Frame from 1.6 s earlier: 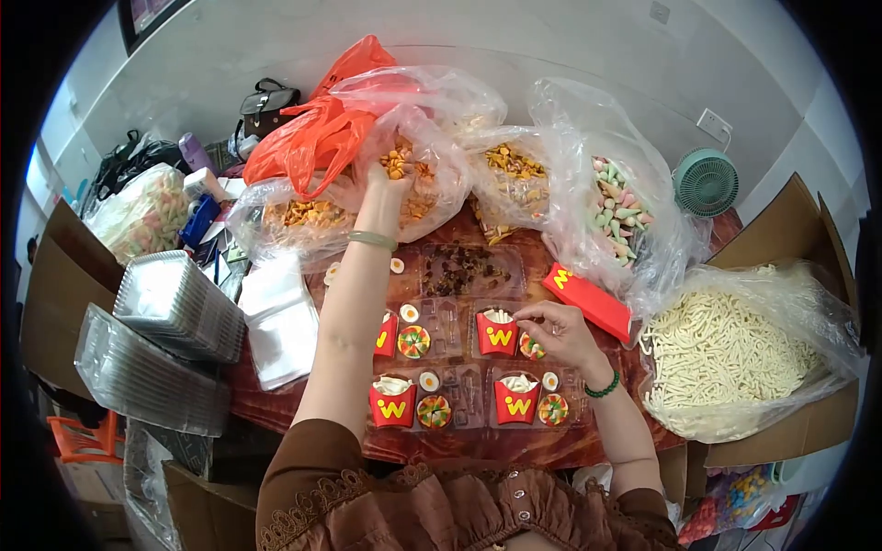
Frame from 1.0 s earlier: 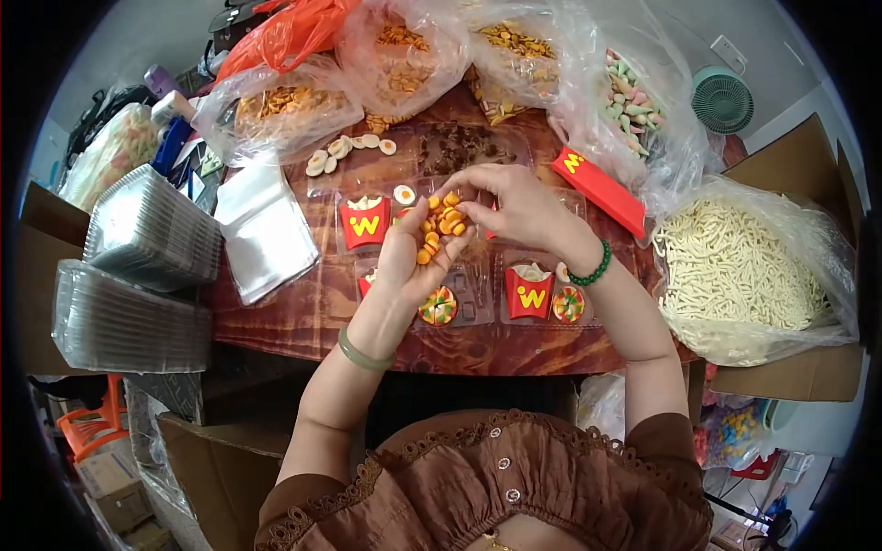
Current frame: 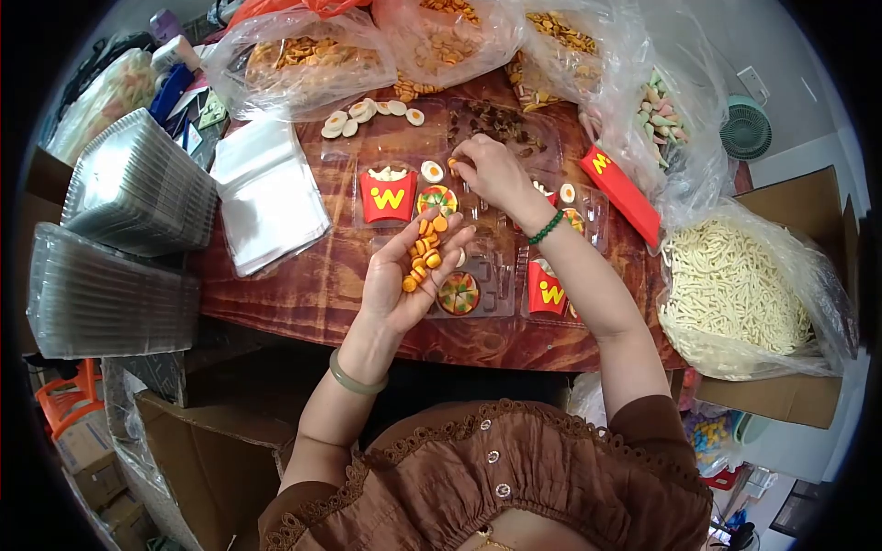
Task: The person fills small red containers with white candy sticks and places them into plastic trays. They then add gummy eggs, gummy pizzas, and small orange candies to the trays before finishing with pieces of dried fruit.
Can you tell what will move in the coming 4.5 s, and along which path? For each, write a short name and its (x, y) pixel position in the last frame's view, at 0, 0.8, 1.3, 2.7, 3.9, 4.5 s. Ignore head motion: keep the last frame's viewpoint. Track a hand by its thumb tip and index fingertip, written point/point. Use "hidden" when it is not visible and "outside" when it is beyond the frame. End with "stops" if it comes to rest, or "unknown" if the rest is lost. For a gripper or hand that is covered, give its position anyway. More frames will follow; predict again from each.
handful of orange burger candies: (423, 255) (471, 310) (465, 340) (558, 304) (552, 291) (569, 302)
left hand: (412, 221)/(439, 207) (467, 277)/(491, 275) (467, 307)/(488, 301) (570, 272)/(586, 275) (558, 260)/(577, 259) (578, 272)/(592, 260)
right hand: (455, 165)/(457, 154) (496, 290)/(486, 276) (480, 247)/(484, 239) (597, 209)/(601, 200) (592, 200)/(595, 194) (590, 307)/(588, 288)

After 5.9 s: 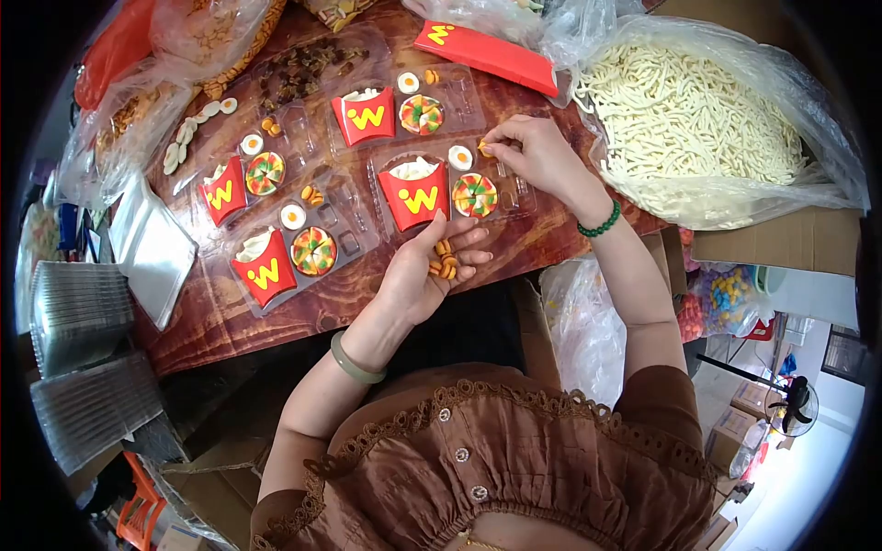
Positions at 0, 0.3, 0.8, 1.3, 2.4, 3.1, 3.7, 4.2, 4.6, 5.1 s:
handful of orange burger candies: (444, 260) (442, 257) (343, 207) outside hidden hidden hidden hidden hidden hidden
handful of flat yellow candies: hidden hidden hidden hidden hidden (359, 58) (402, 212) (423, 260) (439, 260) (443, 251)
flat yellow candy: hidden hidden hidden hidden hidden hidden hidden (495, 145) (494, 166) (495, 167)
left hand: (438, 214)/(471, 224) (432, 212)/(470, 214) (321, 169)/(360, 161) outside outside (342, 26)/(379, 9) (385, 183)/(420, 167) (420, 226)/(449, 212) (438, 224)/(465, 213) (441, 216)/(470, 205)
right hand: (488, 153)/(487, 141) (501, 138)/(497, 125) (518, 219)/(535, 170) (540, 207)/(549, 171) (557, 196)/(556, 177) (505, 108)/(503, 85) (453, 192)/(446, 173) (502, 146)/(504, 140) (495, 169)/(498, 163) (486, 206)/(480, 194)

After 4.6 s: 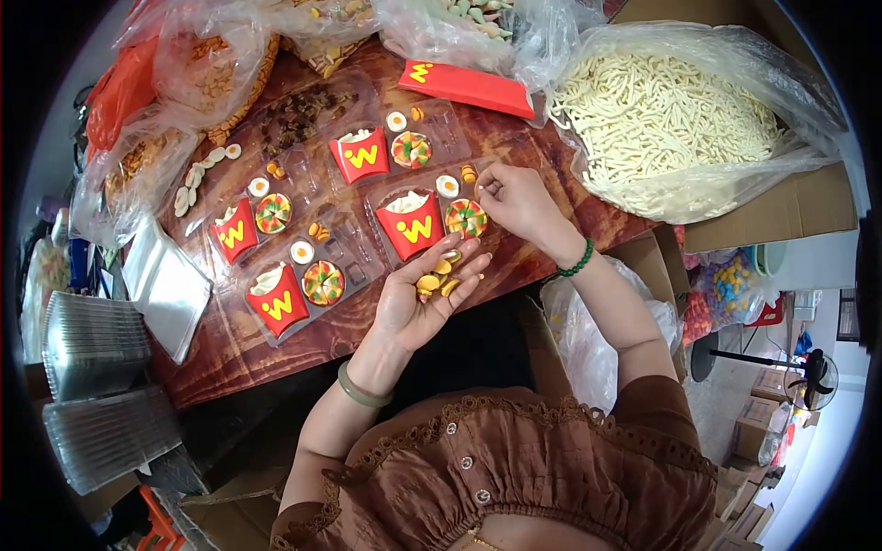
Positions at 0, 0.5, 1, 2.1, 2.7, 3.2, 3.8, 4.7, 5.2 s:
handful of flat yellow candies: (438, 280) (442, 271) (446, 281) (356, 271) (325, 283) (280, 298) (351, 257) hidden hidden
flat yellow candy: hidden (483, 219) (505, 208) hidden (426, 127) stops
flat yellow candy: hidden hidden hidden hidden (316, 248) (279, 182) stops
handful of brown dried fruit pieces: hidden hidden hidden hidden hidden hidden hidden (311, 103) (312, 76)
left hand: (435, 247)/(458, 235) (437, 239)/(462, 227) (448, 249)/(472, 241) (335, 238)/(369, 217) (304, 252)/(327, 237) (255, 270)/(281, 243) (334, 215)/(373, 202) (294, 116)/(284, 90) (301, 81)/(306, 77)
right hand: (482, 192)/(484, 187) (475, 226)/(469, 216) (514, 209)/(515, 201) (399, 154)/(399, 149) (329, 243)/(323, 233) (280, 183)/(284, 171) (434, 219)/(434, 219) (338, 112)/(333, 84) (320, 87)/(324, 76)

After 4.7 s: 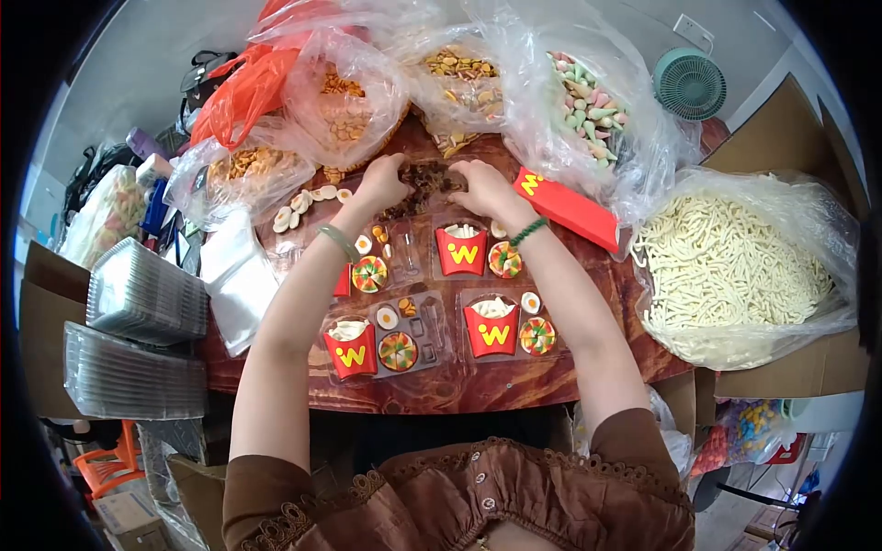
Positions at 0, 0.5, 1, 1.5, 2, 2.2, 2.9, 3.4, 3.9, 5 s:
handful of brown dried fruit pieces: (429, 180) (435, 156) (418, 176) (419, 313) (422, 382) (417, 389) (391, 396) (391, 395) (390, 395) (403, 389)
brown dried fruit piece: hidden hidden hidden hidden hidden (427, 378) (421, 348) (418, 360) (417, 358) hidden
left hand: (411, 188)/(407, 159) (425, 158)/(430, 155) (403, 166)/(418, 156) (408, 287)/(433, 282) (415, 353)/(450, 352) (411, 363)/(444, 361) (382, 373)/(404, 363) (379, 371)/(402, 364) (377, 370)/(404, 364) (397, 362)/(417, 350)
right hand: (452, 201)/(453, 171) (440, 169)/(445, 158) (427, 143)/(424, 133) (433, 286)/(433, 281) (434, 372)/(435, 364) (432, 377)/(434, 369) (423, 345)/(429, 337) (424, 351)/(418, 342) (424, 354)/(417, 347) (416, 351)/(415, 348)

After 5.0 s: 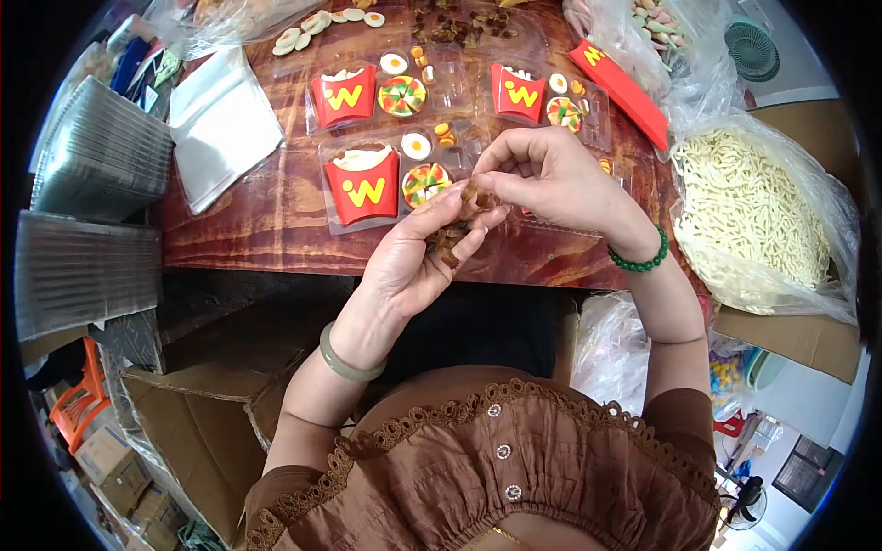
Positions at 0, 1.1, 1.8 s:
handful of brown dried fruit pieces: (449, 237) (431, 204) (418, 195)
brown dried fruit piece: (478, 196) (436, 98) (444, 104)
left hand: (451, 194)/(475, 184) (428, 161)/(442, 148) (408, 152)/(429, 145)
right hand: (486, 179)/(480, 177) (436, 88)/(439, 81) (452, 103)/(446, 93)

